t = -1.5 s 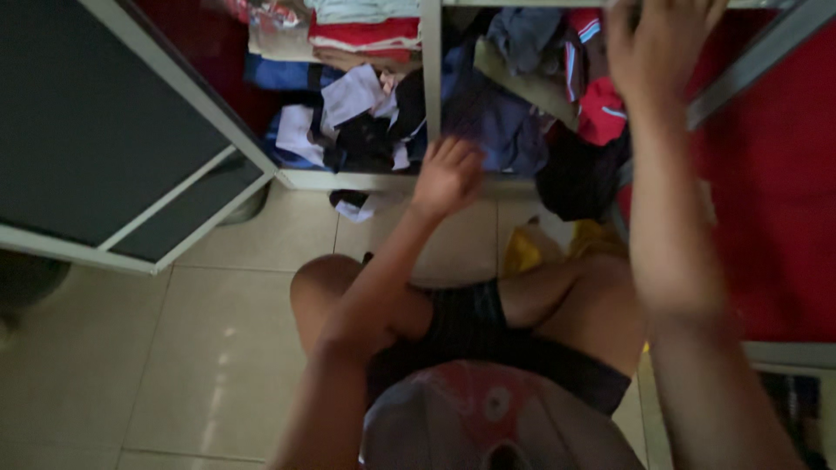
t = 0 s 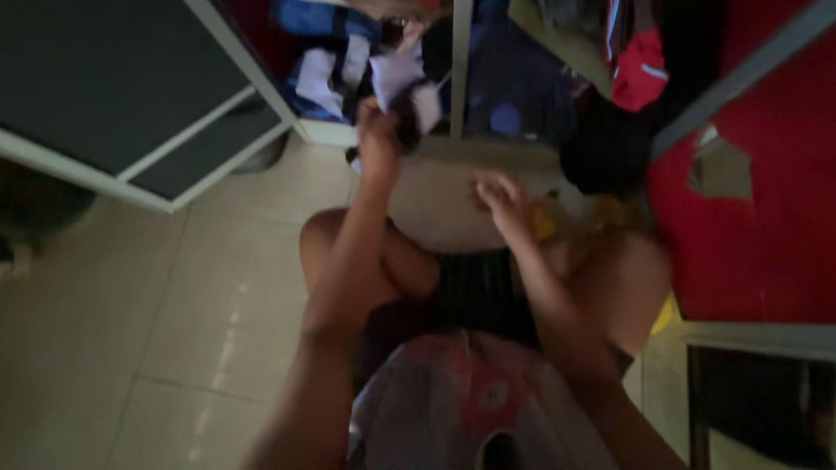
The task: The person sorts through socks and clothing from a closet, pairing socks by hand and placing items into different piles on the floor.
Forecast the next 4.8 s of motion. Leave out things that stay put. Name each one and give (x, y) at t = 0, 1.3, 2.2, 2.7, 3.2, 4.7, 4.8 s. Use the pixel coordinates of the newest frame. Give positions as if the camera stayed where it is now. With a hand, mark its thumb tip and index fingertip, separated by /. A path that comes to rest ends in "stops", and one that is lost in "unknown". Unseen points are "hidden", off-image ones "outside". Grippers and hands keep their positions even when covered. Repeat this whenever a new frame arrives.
white sock with black sole: (354, 159) (354, 159) (406, 174) (423, 184) (452, 179) (437, 197) (437, 199)
white sock with black sole: (415, 112) (415, 193) (429, 182) (437, 170) (437, 170) (439, 195) (438, 197)
left hand: (390, 116)/(387, 106) (394, 189)/(392, 176) (396, 160)/(394, 146) (409, 177)/(411, 162) (414, 195)/(417, 192) (397, 194)/(390, 162) (398, 194)/(390, 165)
right hand: (481, 188)/(477, 182) (457, 223)/(452, 212) (451, 190)/(449, 186) (453, 202)/(452, 193) (481, 166)/(482, 154) (472, 204)/(481, 194) (472, 207)/(479, 198)

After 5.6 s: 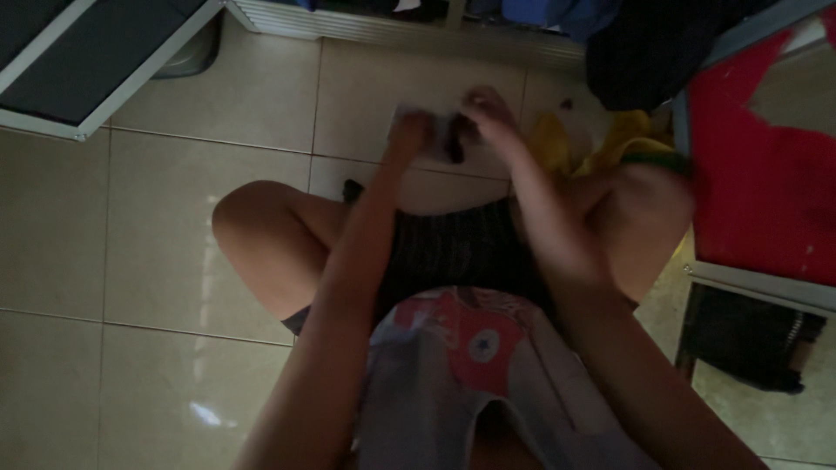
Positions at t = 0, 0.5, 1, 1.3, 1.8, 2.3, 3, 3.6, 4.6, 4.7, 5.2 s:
white sock with black sole: (441, 136) (420, 120) (447, 86) (461, 83) stops
white sock with black sole: (443, 140) (422, 123) (447, 88) (460, 86) stops
black and pale gray socks: hidden hidden hidden outside outside (399, 19) (445, 146) (432, 142) (465, 151) (464, 149) (475, 147)
left hand: (431, 130)/(431, 121) (408, 113)/(395, 98) (381, 57)/(372, 52) outside outside outside (407, 133)/(400, 121) (388, 131)/(378, 126) (453, 144)/(447, 131) (442, 139)/(434, 128) (464, 141)/(451, 128)
right hand: (464, 103)/(469, 93) (440, 149)/(430, 125) (466, 115)/(451, 102) (474, 122)/(457, 94) (478, 123)/(478, 97) (483, 84)/(482, 47) (476, 142)/(478, 122) (471, 157)/(479, 134) (466, 151)/(476, 132) (469, 152)/(478, 130) (483, 123)/(493, 126)

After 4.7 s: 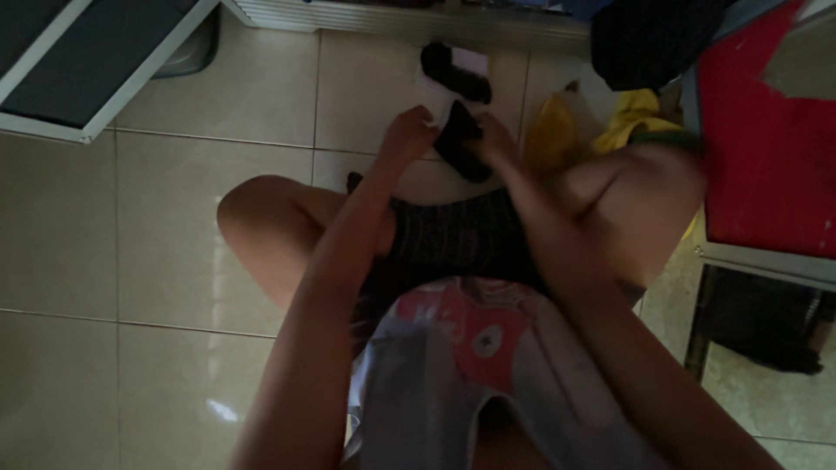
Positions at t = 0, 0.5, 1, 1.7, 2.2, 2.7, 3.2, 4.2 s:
black and pale gray socks: (460, 140) (472, 136) (474, 111) (472, 92) (461, 59) (451, 83) stops
white sock with narrow black sole: outside outside outside outside outside outside outside (402, 135)
left hand: (437, 130)/(429, 119) (459, 131)/(446, 119) (431, 97)/(434, 107) (454, 90)/(438, 58) (443, 53)/(438, 19) (371, 17)/(352, 5) outside (383, 128)/(385, 113)
right hand: (465, 143)/(474, 120) (477, 113)/(488, 116) (490, 119)/(488, 98) (490, 107)/(493, 98) (479, 79)/(481, 72) (486, 87)/(493, 70) (478, 98)/(482, 82) (453, 120)/(446, 101)

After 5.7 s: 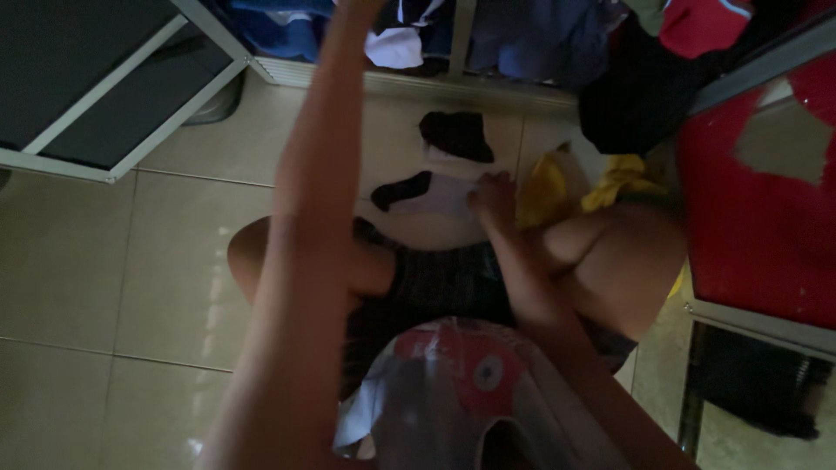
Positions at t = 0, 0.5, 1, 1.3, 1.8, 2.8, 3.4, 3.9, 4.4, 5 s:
black-footed sock with white cuff: hidden hidden (322, 141) (339, 169) (343, 192) (338, 160) stops
white socks with dark gray soles: (395, 47) (395, 47) (395, 47) (395, 47) (395, 47) (389, 38) (372, 72) (343, 130) (355, 133) (404, 191)
right hand: (474, 194)/(485, 185) (421, 177)/(426, 148) (390, 162)/(395, 164) (404, 143)/(417, 120) (402, 184)/(412, 133) (416, 205)/(416, 193) (422, 199)/(418, 191) (380, 176)/(402, 99) (400, 147)/(394, 120) (423, 141)/(423, 127)

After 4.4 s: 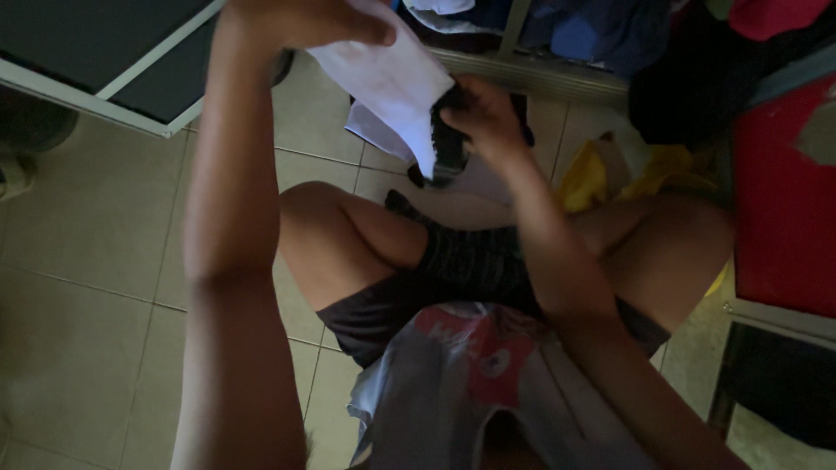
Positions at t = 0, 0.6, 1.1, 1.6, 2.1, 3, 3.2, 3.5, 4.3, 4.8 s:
white socks with dark gray soles: (405, 91) (452, 147) (465, 167) (449, 184) (486, 171) (471, 160) (485, 149) (496, 143) (511, 147) (515, 170)
left hand: (386, 36)/(364, 2) (454, 144)/(468, 82) (465, 144)/(473, 112) (451, 158)/(449, 135) (439, 161)/(457, 141) (438, 181)/(420, 132) (453, 169)/(445, 127) (470, 146)/(465, 115) (498, 155)/(503, 120) (508, 166)/(518, 146)
right hand: (444, 115)/(440, 88) (469, 108)/(471, 92) (466, 130)/(468, 105) (448, 194)/(442, 157) (487, 180)/(480, 169) (489, 166)/(494, 150) (510, 161)/(516, 144) (528, 147)/(528, 135) (548, 140)/(532, 131) (534, 145)/(517, 141)

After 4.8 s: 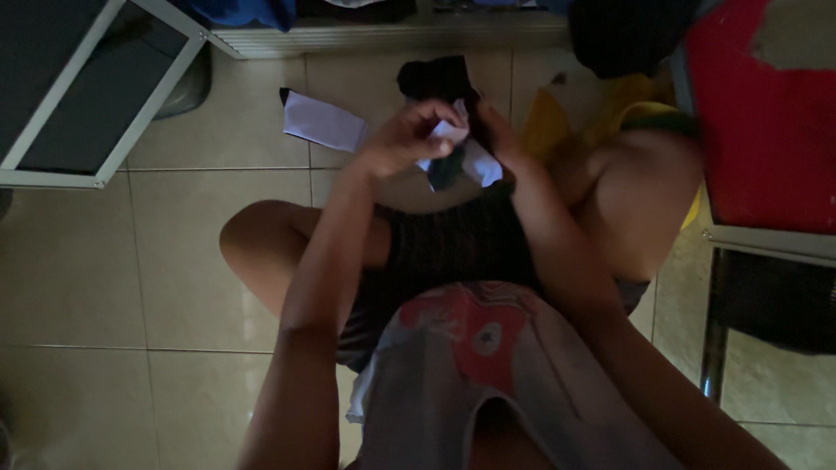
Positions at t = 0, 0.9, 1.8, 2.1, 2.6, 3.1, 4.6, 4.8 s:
white socks with dark gray soles: (458, 151) (417, 153) (420, 157) (431, 161) (427, 145) (430, 110) (440, 80) (440, 80)
left hand: (451, 149)/(457, 125) (387, 114)/(386, 89) (414, 135)/(407, 112) (396, 140)/(404, 130) (411, 146)/(416, 137) (383, 101)/(408, 83) outside outside
right hand: (480, 115)/(462, 115) (444, 145)/(434, 129) (432, 180)/(419, 145) (453, 168)/(446, 152) (460, 142)/(443, 112) (461, 122)/(458, 95) (469, 101)/(483, 68) (466, 102)/(482, 66)

